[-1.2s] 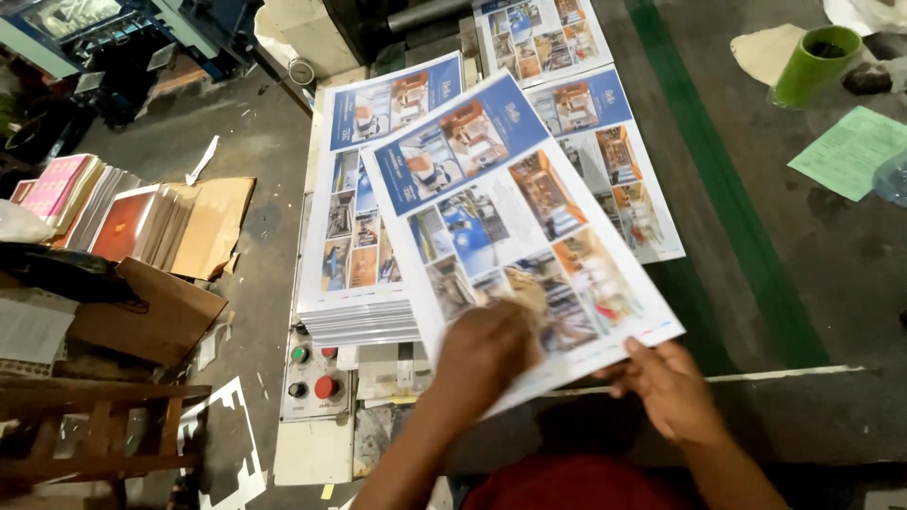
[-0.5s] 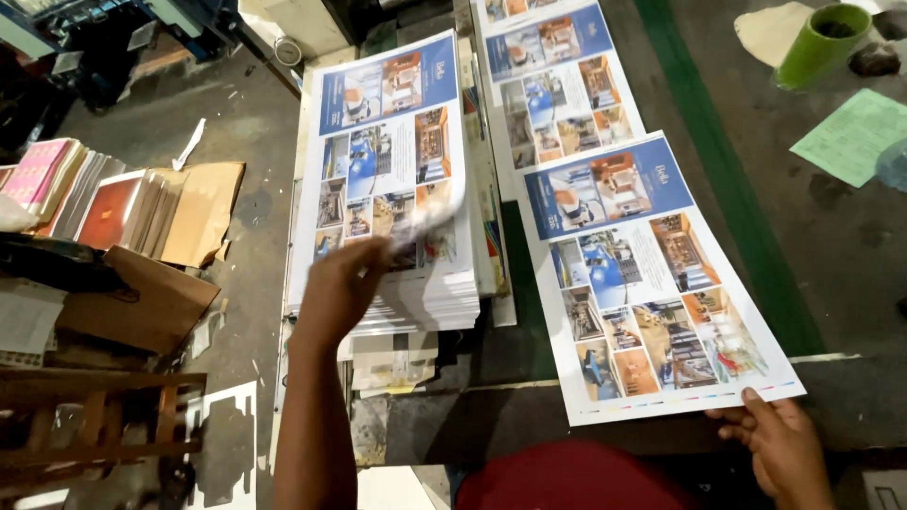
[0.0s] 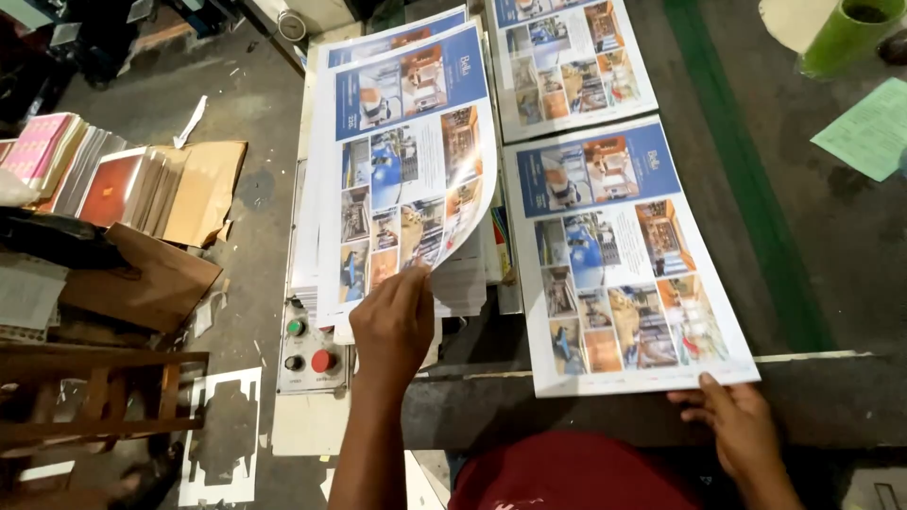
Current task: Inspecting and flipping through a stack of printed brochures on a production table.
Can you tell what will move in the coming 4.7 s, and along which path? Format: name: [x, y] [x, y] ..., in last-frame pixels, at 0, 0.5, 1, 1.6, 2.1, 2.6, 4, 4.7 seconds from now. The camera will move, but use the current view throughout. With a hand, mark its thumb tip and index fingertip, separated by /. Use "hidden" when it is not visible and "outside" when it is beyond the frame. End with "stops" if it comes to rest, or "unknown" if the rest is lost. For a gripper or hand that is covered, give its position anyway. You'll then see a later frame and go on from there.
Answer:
printed brochure sheet with blue header: [621, 255] [584, 70] [584, 70] [584, 70] [584, 70] [584, 70] [584, 70] hidden
printed brochure sheet with blue header: [407, 170] [442, 195] [542, 239] [655, 276] [626, 268] outside stops
printed brochure sheet with blue header: [390, 42] [390, 42] [390, 42] [390, 42] [400, 164] [407, 180] [649, 268] [619, 235]
left hand: [425, 277]/[423, 271] [467, 307]/[466, 292] [506, 324]/[516, 304] [426, 272]/[417, 237] [434, 269]/[429, 273] [448, 299]/[438, 277] [442, 311]/[426, 271] [418, 284]/[416, 274]
right hand: [705, 378]/[693, 369] [661, 361]/[649, 345] [652, 335]/[634, 323] [749, 394]/[738, 380] [709, 393]/[696, 382] [697, 358]/[690, 341] [742, 386]/[730, 377] [697, 337]/[690, 329]

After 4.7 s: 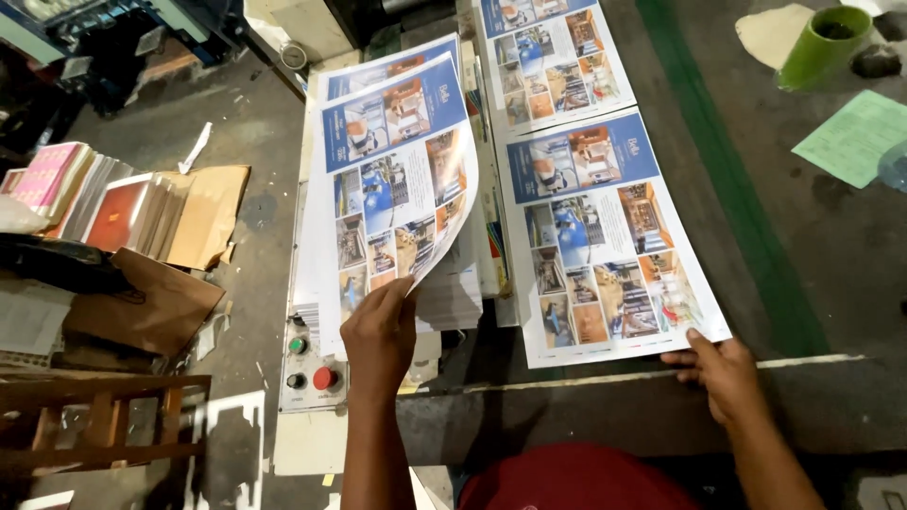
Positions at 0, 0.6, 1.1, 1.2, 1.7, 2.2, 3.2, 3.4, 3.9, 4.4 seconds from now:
printed brochure sheet with blue header: [607, 238] [567, 102] [567, 102] [567, 102] [567, 102] [567, 102] [567, 102] [567, 102] hidden hidden
printed brochure sheet with blue header: [397, 191] [495, 244] [601, 271] [624, 280] [630, 285] [604, 242] [557, 101] stops
printed brochure sheet with blue header: [385, 65] [385, 65] [385, 65] [385, 65] [376, 171] [407, 193] [592, 262] [627, 288] [624, 284] [608, 247]
printed brochure sheet with blue header: hidden hidden hidden hidden [389, 171] [389, 171] [389, 171] [389, 171] [386, 176] [404, 196]
left hand: [412, 292]/[409, 282] [577, 364]/[568, 329] [436, 305]/[408, 257] [425, 297]/[409, 255] [374, 259]/[374, 258] [421, 299]/[418, 289] [441, 298]/[418, 258] [426, 293]/[415, 260] [397, 275]/[396, 276] [421, 303]/[418, 291]
right hand: [693, 337]/[686, 329] [601, 356]/[588, 344] [725, 375]/[708, 363] [737, 387]/[722, 375] [728, 408]/[715, 396] [681, 354]/[672, 349] [721, 368]/[708, 361] [738, 389]/[722, 380] [726, 398]/[712, 388] [697, 361]/[690, 350]

